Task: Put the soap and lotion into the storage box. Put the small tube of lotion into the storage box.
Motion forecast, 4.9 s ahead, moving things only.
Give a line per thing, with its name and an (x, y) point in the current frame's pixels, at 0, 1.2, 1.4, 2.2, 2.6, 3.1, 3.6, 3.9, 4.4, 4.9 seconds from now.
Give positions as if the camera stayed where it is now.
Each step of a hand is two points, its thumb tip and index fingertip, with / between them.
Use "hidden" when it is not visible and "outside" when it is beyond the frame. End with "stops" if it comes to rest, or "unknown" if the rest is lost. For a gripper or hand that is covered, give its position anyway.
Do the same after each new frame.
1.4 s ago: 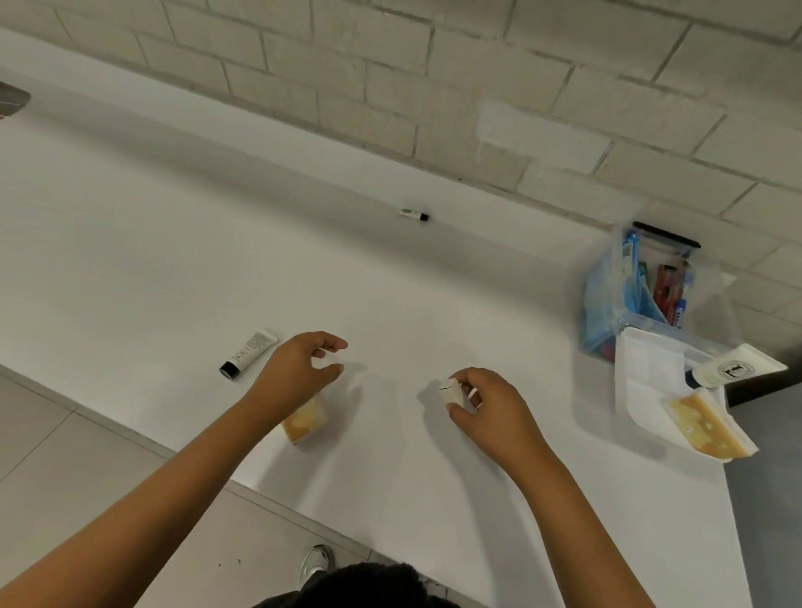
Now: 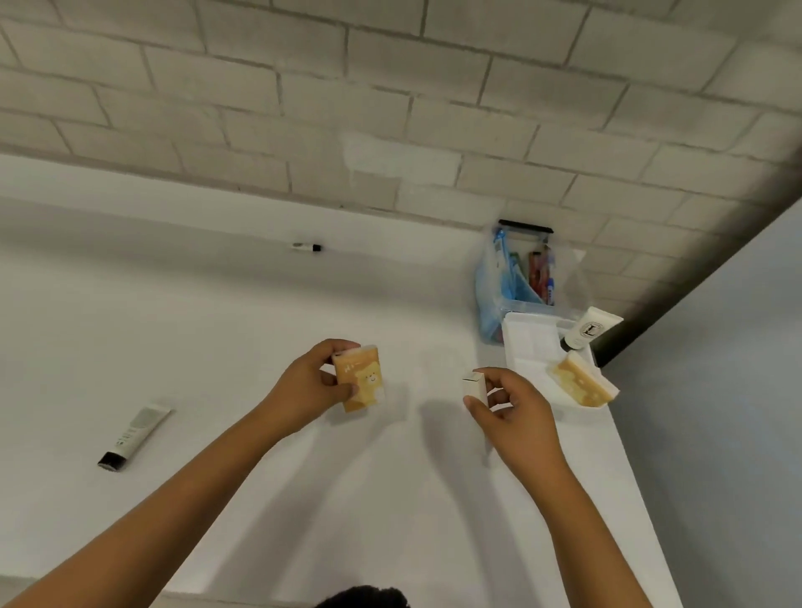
yellow soap box: (360, 377) (574, 378) (561, 374) stops
slim white box: (475, 387) (604, 412) (572, 380) (516, 354) (522, 361) (531, 371) stops
white lotion tube with black cap and round logo: (137, 435) (137, 435) (137, 435) (137, 435) (137, 435) (137, 435) (137, 435) (143, 436) (147, 431) (196, 371)
left hand: (354, 389)/(363, 351) (575, 378)/(572, 330) (564, 373)/(550, 320) (471, 346)/(473, 309) (446, 333)/(449, 301) (291, 337)/(296, 311) (105, 389)/(108, 363) (56, 402)/(60, 376) (49, 395)/(59, 369) (111, 339)/(116, 316)
right hand: (469, 398)/(472, 376) (601, 413)/(611, 389) (573, 383)/(583, 352) (519, 353)/(518, 327) (496, 329)/(494, 304) (362, 323)/(354, 304) (203, 359)/(189, 343) (157, 407)/(117, 401) (140, 422)/(140, 423) (182, 359)/(178, 366)

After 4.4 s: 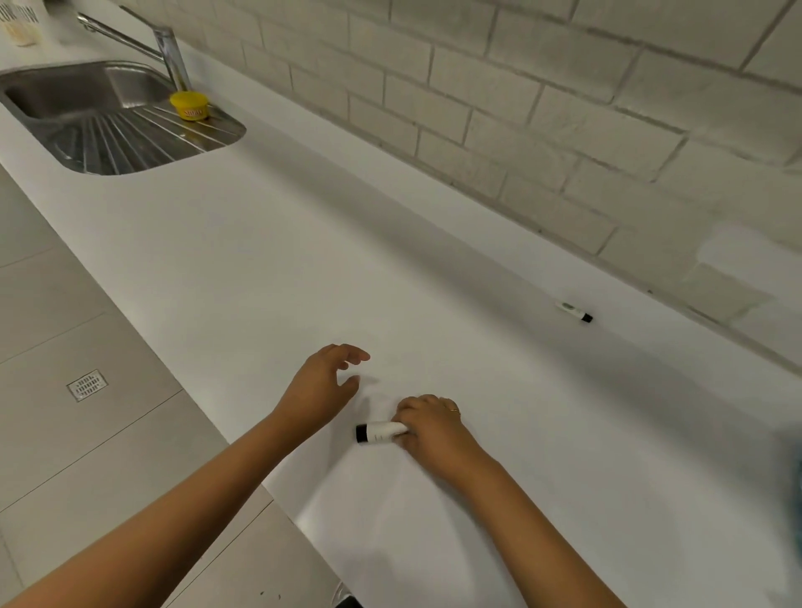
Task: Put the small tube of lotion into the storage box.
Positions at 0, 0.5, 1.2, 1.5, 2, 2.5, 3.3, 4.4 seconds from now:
white lotion tube with black cap and round logo: (386, 431) (459, 413) (643, 448) (682, 450) (689, 449) (758, 472) outside outside
small white lotion tube with black cap: (575, 312) (575, 312) (575, 312) (584, 318) (572, 325) (621, 360) outside outside
left hand: (355, 377)/(368, 358) (412, 351)/(427, 334) (576, 339)/(591, 326) (579, 325)/(597, 316) (573, 319)/(577, 317) (639, 367)/(640, 355) outside outside
right hand: (397, 432)/(394, 431) (467, 406)/(462, 413) (673, 435)/(656, 440) (717, 437)/(700, 440) (723, 438)/(707, 441) outside/(788, 465) outside outside

